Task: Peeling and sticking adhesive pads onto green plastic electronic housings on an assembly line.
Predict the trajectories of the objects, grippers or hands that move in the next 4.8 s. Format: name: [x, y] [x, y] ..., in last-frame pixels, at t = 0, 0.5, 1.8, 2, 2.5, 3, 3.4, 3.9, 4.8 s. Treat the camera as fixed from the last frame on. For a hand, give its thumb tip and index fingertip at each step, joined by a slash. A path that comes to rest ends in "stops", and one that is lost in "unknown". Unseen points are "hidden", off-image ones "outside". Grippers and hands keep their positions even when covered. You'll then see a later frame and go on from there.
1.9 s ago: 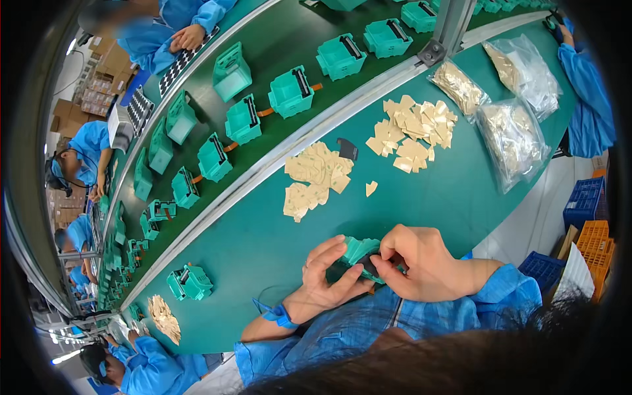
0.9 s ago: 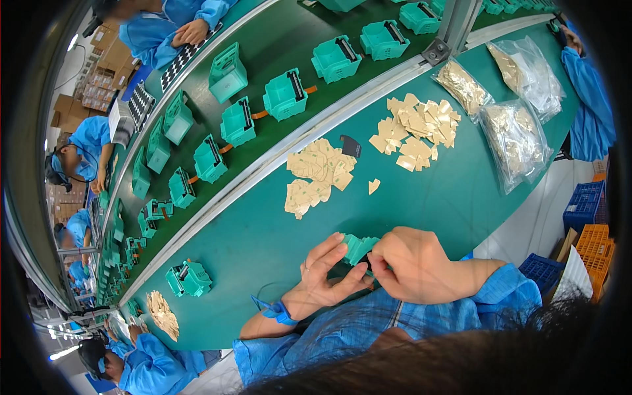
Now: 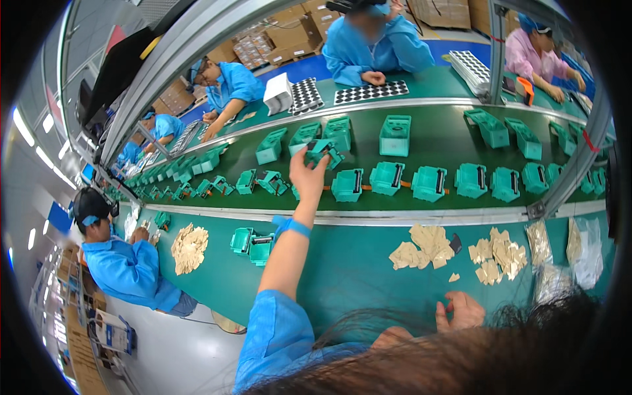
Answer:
green plastic housing: [322, 154] [332, 163] stops
green plastic housing: [347, 185] [347, 186] [427, 312] [427, 312] [427, 312] [427, 312] [427, 312] [427, 312] [438, 321]
black adhesive pad: hidden hidden [446, 257] [450, 252] [450, 264] [459, 272] [463, 265] [464, 265] [488, 290]
left hand: [325, 157]/[307, 147] [341, 204]/[340, 193] [436, 256]/[436, 253] [439, 251]/[439, 250] [446, 270]/[449, 268] [454, 271]/[457, 268] [456, 272]/[459, 269] [458, 275]/[460, 269] [454, 299]/[467, 280]
right hand: [441, 306]/[448, 299] [443, 305]/[450, 303] [462, 263]/[462, 258] [462, 253]/[464, 251] [459, 273]/[460, 264] [492, 258]/[489, 261] [466, 278]/[468, 267] [464, 278]/[468, 273] [478, 294]/[486, 290]

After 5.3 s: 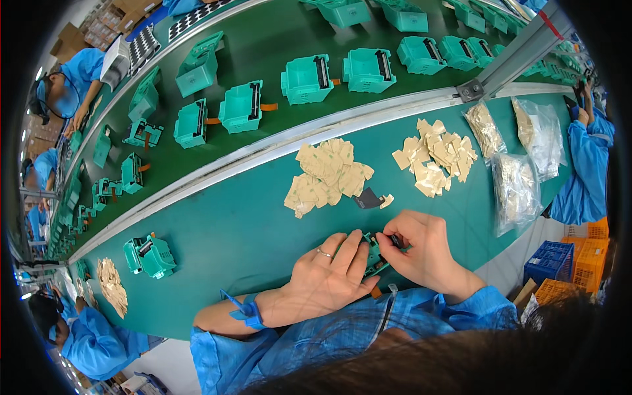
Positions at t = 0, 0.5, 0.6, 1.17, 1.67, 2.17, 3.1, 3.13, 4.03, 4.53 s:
green plastic housing: [369, 257] [371, 259] [370, 259] [370, 257] [366, 256] [366, 259] [368, 261] [368, 260] [126, 168] [123, 173]
black adhesive pad: [395, 240] [394, 240] [394, 240] [380, 235] [380, 235] [380, 261] [372, 263] [372, 263] [125, 166] hidden
left hand: [370, 274]/[362, 246] [373, 272]/[365, 245] [373, 272]/[366, 244] [371, 270]/[366, 238] [369, 269]/[365, 238] [361, 279]/[371, 257] [351, 280]/[365, 262] [352, 279]/[365, 262] [136, 177]/[111, 176] [167, 162]/[149, 143]
right hand: [383, 236]/[393, 236] [384, 237]/[393, 237] [384, 236]/[393, 236] [383, 228]/[388, 227] [383, 226]/[388, 225] [399, 252]/[400, 242] [395, 256]/[409, 251] [394, 257]/[408, 251] [397, 230]/[403, 220] [391, 231]/[399, 228]

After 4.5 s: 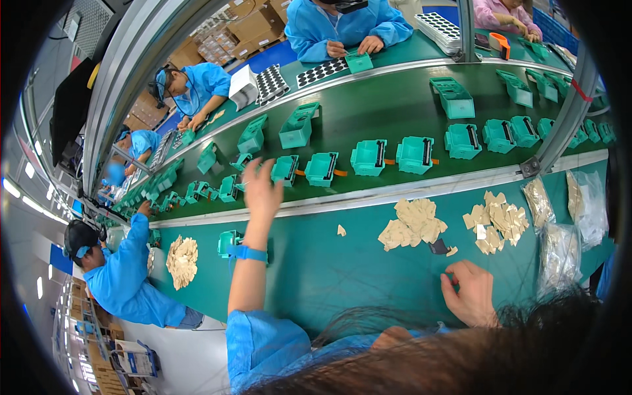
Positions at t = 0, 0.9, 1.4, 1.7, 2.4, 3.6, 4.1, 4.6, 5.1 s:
green plastic housing: [322, 169] [407, 298] [414, 290] [414, 290] [414, 290] [414, 290] [414, 290] [414, 290] [433, 286]
black adhesive pad: [438, 247] [435, 246] [438, 251] [439, 248] [439, 248] [444, 239] [442, 242] [437, 264] [458, 268]
left hand: [281, 185]/[271, 166] [432, 285]/[422, 281] [434, 257]/[436, 250] [432, 255]/[436, 251] [432, 256]/[436, 251] [435, 250]/[436, 244] [435, 255]/[437, 246] [430, 264]/[430, 252] [427, 306]/[431, 278]
right hand: [447, 278]/[453, 276] [446, 263]/[447, 258] [449, 252]/[448, 246] [443, 257]/[446, 253] [442, 259]/[445, 251] [446, 254]/[450, 248] [474, 243]/[476, 243] [445, 275]/[446, 263] [449, 267]/[456, 267]

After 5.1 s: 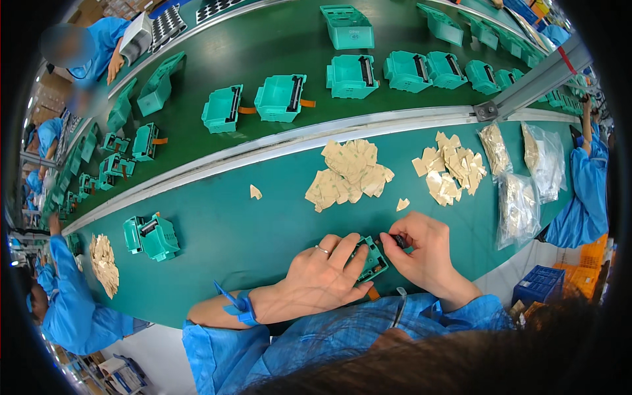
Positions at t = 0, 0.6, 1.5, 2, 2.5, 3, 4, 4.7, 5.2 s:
green plastic housing: [366, 260] [369, 258] [371, 257] [373, 259] [397, 241] [385, 239] [385, 254] [378, 263] [124, 140]
black adhesive pad: [399, 241] [394, 244] [379, 239] [384, 244] [377, 242] [369, 240] [365, 259] hidden hidden
left hand: [362, 282]/[363, 249] [368, 278]/[367, 249] [367, 277]/[366, 246] [360, 278]/[366, 243] [356, 257]/[363, 249] [351, 251]/[358, 243] [355, 268]/[352, 258] [356, 271]/[357, 260] [145, 140]/[125, 139]
right hand: [386, 236]/[395, 237] [383, 239]/[393, 240] [379, 232]/[386, 231] [381, 229]/[391, 227] [387, 264]/[397, 262] [397, 259]/[423, 225] [379, 252]/[397, 252] [367, 259]/[388, 231] [388, 242]/[400, 226]

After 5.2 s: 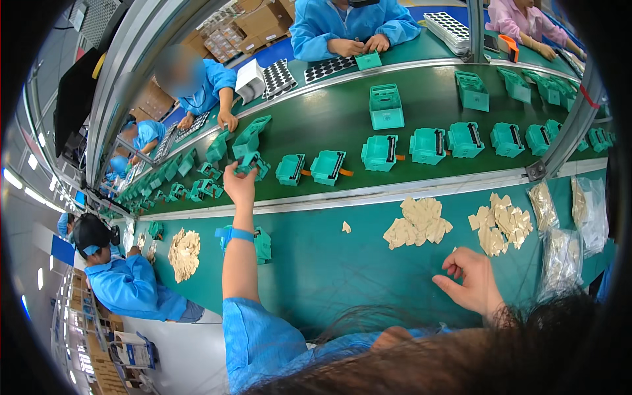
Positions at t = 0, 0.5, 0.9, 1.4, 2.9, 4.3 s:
green plastic housing: [290, 169] [289, 167] [368, 244] [421, 285] [426, 283] [426, 283]
black adhesive pad: hidden hidden hidden hidden [422, 230] [444, 237]
left hand: [256, 170]/[238, 164] [316, 183]/[318, 166] [368, 218]/[366, 225] [434, 280]/[436, 257] [414, 234]/[419, 230] [434, 245]/[436, 241]
right hand: [436, 281]/[449, 270] [441, 278]/[450, 274] [454, 244]/[460, 242] [416, 206]/[423, 197] [431, 237]/[430, 231] [442, 250]/[448, 247]

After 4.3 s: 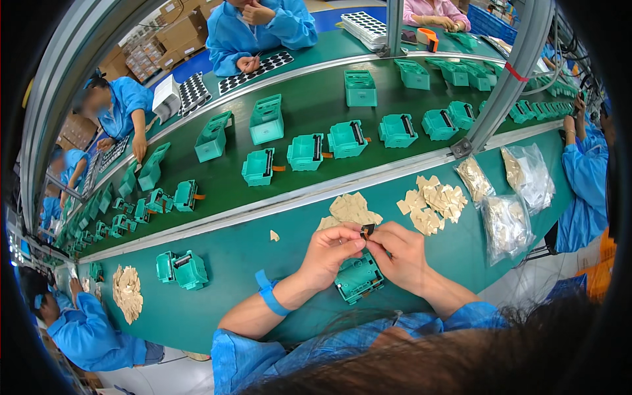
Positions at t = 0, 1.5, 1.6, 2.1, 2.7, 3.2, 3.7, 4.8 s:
green plastic housing: [358, 278] [358, 278] [358, 278] [377, 271] [378, 271] [380, 270] [383, 270] [382, 262]
black adhesive pad: [367, 230] hidden hidden [395, 255] [393, 255] [385, 255] [389, 257] [383, 263]
left hand: [359, 240]/[360, 236] [366, 253]/[375, 245] [364, 260]/[367, 242] [374, 290]/[370, 264] [375, 288]/[371, 262] [378, 287]/[373, 260] [381, 286]/[377, 256] [377, 283]/[372, 263]
right hand: [369, 243]/[374, 240] [379, 259]/[378, 253] [383, 253]/[388, 249] [384, 253]/[391, 253] [383, 254]/[390, 253] [383, 251]/[389, 250] [383, 248]/[390, 246] [394, 255]/[404, 250]

